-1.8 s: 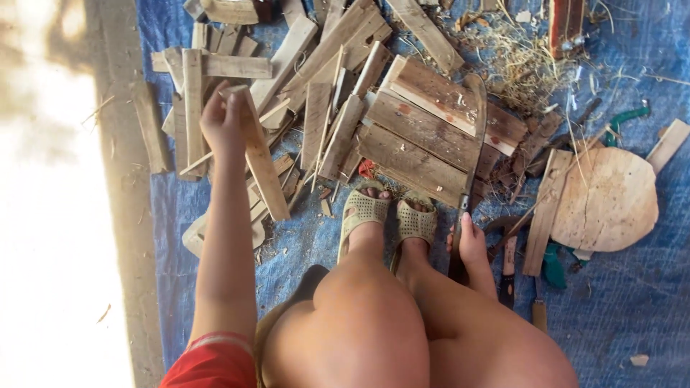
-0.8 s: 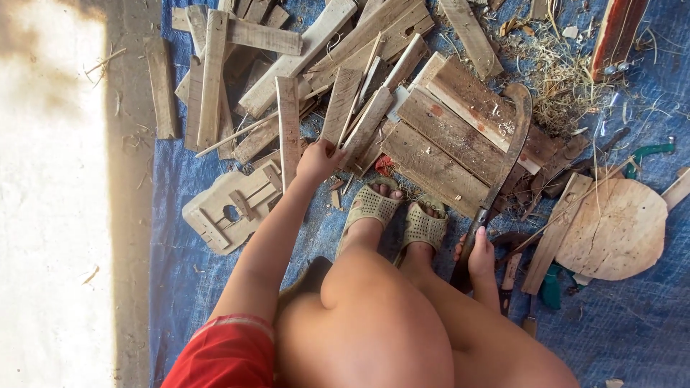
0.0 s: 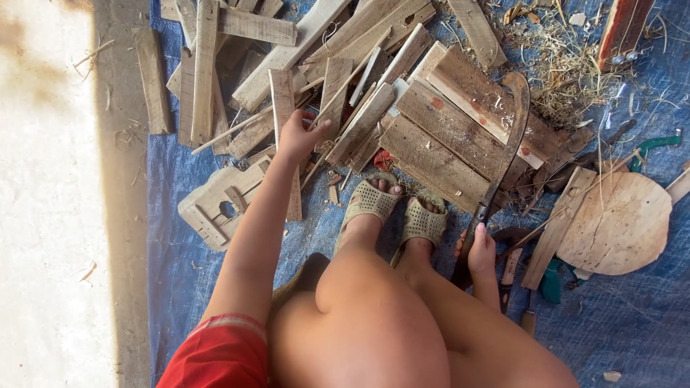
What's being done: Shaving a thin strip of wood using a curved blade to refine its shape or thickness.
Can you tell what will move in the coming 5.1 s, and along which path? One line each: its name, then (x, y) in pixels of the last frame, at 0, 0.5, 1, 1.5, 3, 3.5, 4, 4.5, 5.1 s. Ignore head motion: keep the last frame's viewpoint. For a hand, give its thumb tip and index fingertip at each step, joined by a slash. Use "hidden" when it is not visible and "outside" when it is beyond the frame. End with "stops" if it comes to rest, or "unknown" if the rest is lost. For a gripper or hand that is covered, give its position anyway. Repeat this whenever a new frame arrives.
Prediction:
curved machete with dark handle: (496, 183) (502, 182) (497, 183) (494, 179) (486, 188) (494, 180) (489, 174) (482, 170) (482, 182)
thin bamboo strip: (349, 78) (365, 72) (366, 81) (355, 113) (499, 97) (544, 111) (539, 107) (538, 101) (522, 94)
left hand: (330, 123)/(317, 118) (335, 139)/(335, 134) (341, 144)/(337, 143) (344, 144)/(336, 139) (544, 67)/(537, 60) (632, 62)/(582, 111) (630, 53)/(574, 97) (624, 35)/(570, 81) (595, 26)/(552, 78)
right hand: (452, 233)/(451, 226) (454, 232)/(452, 225) (386, 245)/(419, 202) (483, 219)/(461, 232) (477, 229)/(462, 236) (486, 231)/(470, 240) (489, 248)/(476, 250) (484, 239)/(471, 255) (478, 230)/(461, 247)

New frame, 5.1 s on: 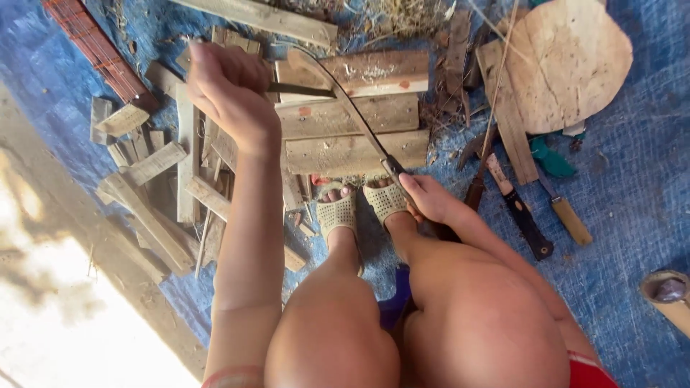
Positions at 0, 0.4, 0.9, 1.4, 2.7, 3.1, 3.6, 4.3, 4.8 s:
thin bamboo strip: (276, 87) (267, 89) (275, 89) (270, 94) (275, 102) (275, 92) (298, 58) (301, 58) (301, 66)
left hand: (190, 51)/(233, 88) (185, 48)/(225, 84) (188, 58)/(229, 98) (183, 66)/(221, 106) (192, 87)/(194, 73) (197, 56)/(240, 60) (258, 21)/(298, 3) (235, 5)/(281, 2) (230, 4)/outside
right hand: (403, 176)/(405, 199) (398, 178)/(397, 198) (401, 176)/(404, 196) (395, 185)/(393, 199) (407, 191)/(401, 180) (402, 183)/(396, 189) (412, 174)/(404, 199) stops

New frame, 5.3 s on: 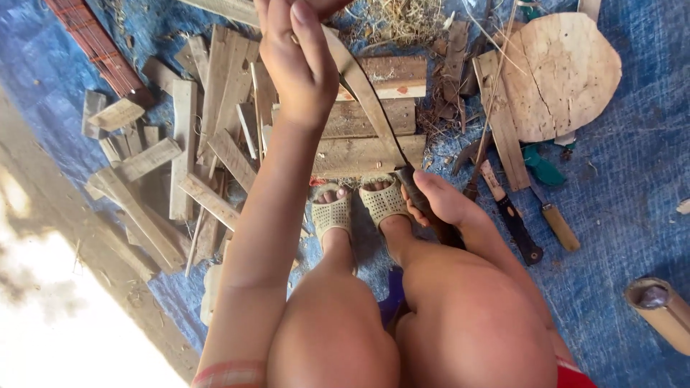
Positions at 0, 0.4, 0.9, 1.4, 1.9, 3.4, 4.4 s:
curved machete with dark handle: (386, 134) (385, 136) (385, 141) (389, 149) (378, 145) (396, 117) (399, 114)
thin bamboo strip: (341, 80) (326, 72) (314, 72) (302, 82) (302, 88) (264, 177) (267, 168)
left hand: (297, 10)/outside (280, 17)/outside (266, 25)/(306, 26) (220, 36)/(268, 42) (243, 50)/(260, 71) (182, 125)/(236, 153) (218, 126)/(266, 148)
right hand: (417, 171)/(409, 197) (411, 173)/(406, 199) (408, 175)/(403, 199) (411, 178)/(403, 203) (402, 186)/(398, 193) (420, 162)/(421, 181) (423, 161)/(420, 180)

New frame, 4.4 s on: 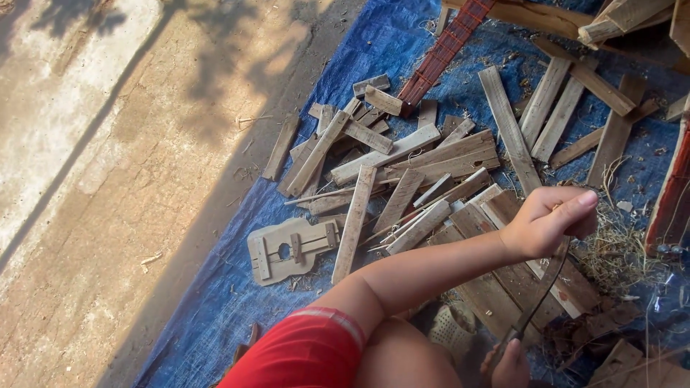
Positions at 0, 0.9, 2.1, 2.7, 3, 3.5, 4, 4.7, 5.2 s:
curved machete with dark handle: (541, 296) (519, 289) (504, 296) (511, 288) (510, 288) (511, 284) (515, 283) (521, 291) (514, 290)
thin bamboo strip: (563, 239) hidden hidden (585, 229) (590, 232) (584, 221) (593, 222) (586, 217) (595, 225)
left hand: (589, 198)/(576, 232) (591, 177)/(578, 202) (629, 202)/(577, 222) (624, 202)/(574, 220) (623, 203)/(577, 224) (604, 178)/(560, 201) (616, 187)/(572, 206) (607, 170)/(561, 193) (616, 185)/(569, 205)
right hand: (520, 342)/(498, 350) (500, 339)/(482, 344) (500, 325)/(478, 333) (503, 325)/(478, 330) (500, 328)/(475, 334) (502, 324)/(481, 332) (509, 325)/(487, 333) (518, 324)/(497, 338) (508, 328)/(486, 340)

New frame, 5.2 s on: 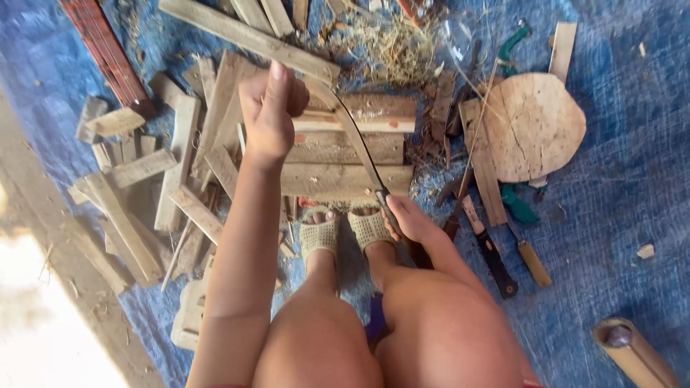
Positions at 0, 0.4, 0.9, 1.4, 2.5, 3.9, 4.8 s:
curved machete with dark handle: (369, 167) (376, 170) (378, 166) (374, 175) (360, 172) (363, 167) (356, 153)
thin bamboo strip: (310, 111) (311, 108) (308, 105) (280, 125) (280, 131) (308, 92) (309, 84)
left hand: (277, 69)/(280, 114) (269, 61)/(279, 107) (263, 66)/(277, 108) (175, 107)/(224, 149) (141, 171)/(194, 206) (255, 30)/(290, 58) (243, 17)/(275, 19)
right hand: (390, 198)/(387, 221) (393, 196)/(389, 217) (395, 197)/(389, 219) (393, 202)/(388, 222) (383, 212)/(381, 207) (386, 201)/(380, 217) (378, 191)/(376, 205)

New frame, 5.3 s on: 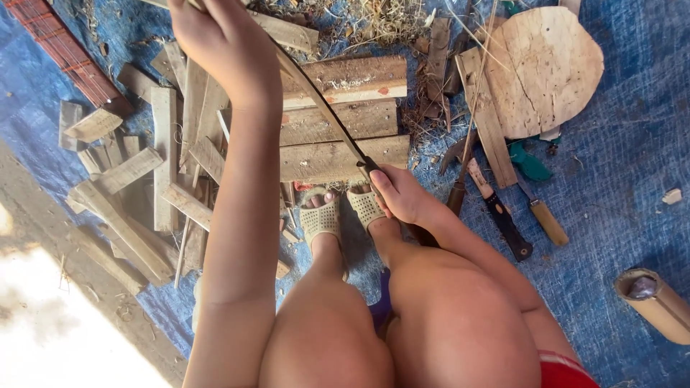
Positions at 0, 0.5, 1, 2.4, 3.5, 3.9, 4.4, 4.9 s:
curved machete with dark handle: (345, 135) (344, 134) (349, 137) (350, 140) (409, 131) (380, 121) (333, 148) (333, 140)
thin bamboo strip: (282, 67) (275, 65) (280, 70) (288, 87) (175, 153) (252, 115) (250, 99) (247, 96)
left hand: outside outside outside outside outside/(11, 319) (112, 138)/(172, 150) (129, 95)/(178, 113) (146, 108)/(196, 104)
right hand: (374, 172)/(370, 188) (374, 171)/(375, 189) (373, 168)/(374, 190) (373, 181)/(365, 194) (422, 166)/(424, 175) (401, 171)/(393, 184) (370, 176)/(370, 187) (364, 175)/(363, 188)

